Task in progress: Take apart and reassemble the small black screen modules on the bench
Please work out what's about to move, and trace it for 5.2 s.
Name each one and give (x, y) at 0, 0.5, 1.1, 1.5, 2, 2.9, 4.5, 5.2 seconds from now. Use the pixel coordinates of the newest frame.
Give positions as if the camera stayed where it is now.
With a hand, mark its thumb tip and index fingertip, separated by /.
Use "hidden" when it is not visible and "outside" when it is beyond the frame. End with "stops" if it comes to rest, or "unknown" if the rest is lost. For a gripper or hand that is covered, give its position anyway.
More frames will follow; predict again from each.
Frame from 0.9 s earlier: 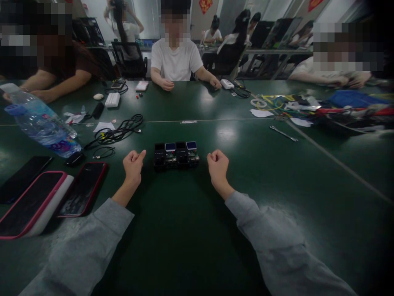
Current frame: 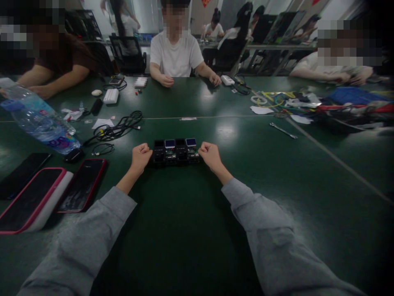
left hand: (152, 153)/(142, 154) (152, 153)/(143, 155) (152, 153)/(143, 155) (151, 151)/(140, 153) (141, 148)/(128, 149) (83, 142)/(101, 148) (92, 141)/(107, 144) (134, 128)/(129, 140)
right hand: (201, 152)/(206, 153) (200, 152)/(205, 153) (201, 153)/(205, 154) (202, 151)/(206, 154) (218, 142)/(233, 144) unknown

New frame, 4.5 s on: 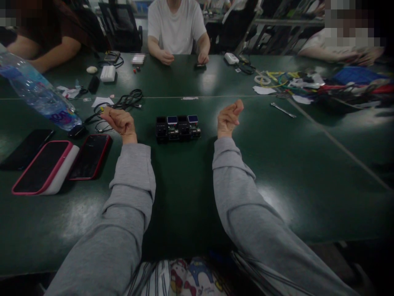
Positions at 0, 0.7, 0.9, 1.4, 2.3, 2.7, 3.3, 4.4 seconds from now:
bare circuit board screen module: (195, 127) (195, 127) (195, 127) (195, 127) (194, 127) (194, 128) (195, 128) (372, 196)
left hand: (96, 113)/(110, 119) (136, 103)/(132, 117) (150, 114)/(138, 119) (154, 125)/(141, 123) (148, 120)/(149, 116) (152, 130)/(155, 122) stops

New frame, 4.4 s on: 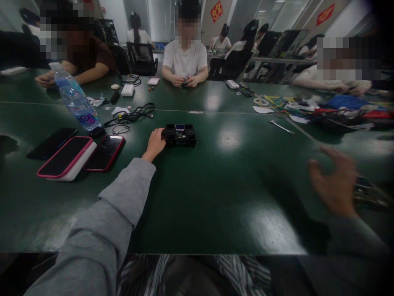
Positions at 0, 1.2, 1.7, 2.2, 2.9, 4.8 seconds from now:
black cased screen module: (171, 135) (171, 134) (172, 134) (171, 135) (172, 133) (182, 133)
bare circuit board screen module: (180, 134) (180, 134) (180, 134) (180, 134) (180, 134) (202, 139)
black cased screen module: (190, 135) (227, 174) (274, 174) (321, 173) (188, 154) (185, 152)
left hand: (163, 137)/(166, 130) (164, 137)/(167, 131) (163, 138)/(166, 131) (163, 139)/(167, 132) (163, 138)/(167, 132) (173, 139)/(174, 138)
right hand: (297, 158)/(305, 141) (229, 183)/(226, 166) unknown

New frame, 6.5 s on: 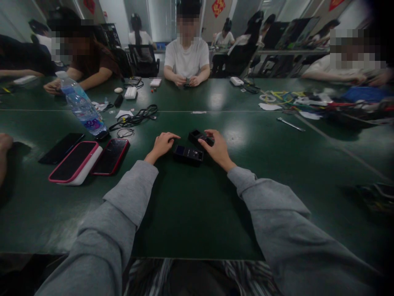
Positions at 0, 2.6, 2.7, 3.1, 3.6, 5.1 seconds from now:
black cased screen module: (201, 139) hidden (304, 149) (197, 137) (191, 139) (190, 146)
left hand: (172, 139)/(179, 138) (174, 141)/(179, 140) (174, 141)/(179, 140) (174, 141)/(179, 140) (175, 142)/(178, 139) (180, 140)/(181, 136)

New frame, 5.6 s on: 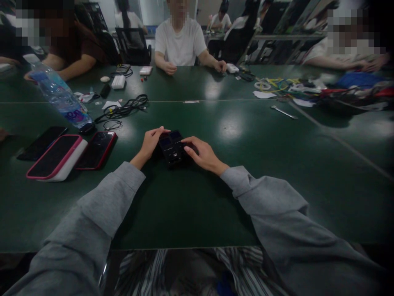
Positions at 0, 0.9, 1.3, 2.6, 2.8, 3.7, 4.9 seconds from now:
black cased screen module: (169, 150) (170, 144) stops
left hand: (164, 126)/(169, 132) (172, 120)/(177, 128) (169, 120)/(173, 128) stops
right hand: (185, 149)/(181, 143) (172, 158)/(172, 135) (174, 159)/(179, 129) (173, 159)/(179, 130) (177, 152)/(180, 130) (187, 137)/(188, 137) (180, 147)/(179, 133)

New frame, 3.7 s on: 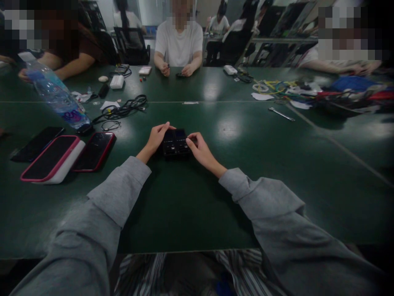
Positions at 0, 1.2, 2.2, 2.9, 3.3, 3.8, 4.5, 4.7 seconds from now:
black cased screen module: (170, 143) (170, 144) (170, 144) (168, 146) (167, 145) (173, 152) (178, 148) (179, 147)
left hand: (170, 122)/(174, 130) (168, 122)/(173, 130) (170, 123)/(176, 129) (168, 123)/(175, 129) (167, 123)/(174, 130) (170, 136)/(173, 130) (175, 158)/(169, 124) (175, 157)/(165, 122)
right hand: (187, 139)/(188, 139) (180, 149)/(179, 134) (173, 161)/(178, 132) (162, 163)/(178, 136) (165, 155)/(176, 132) (178, 165)/(178, 137) (181, 158)/(192, 128) (181, 157)/(191, 128)

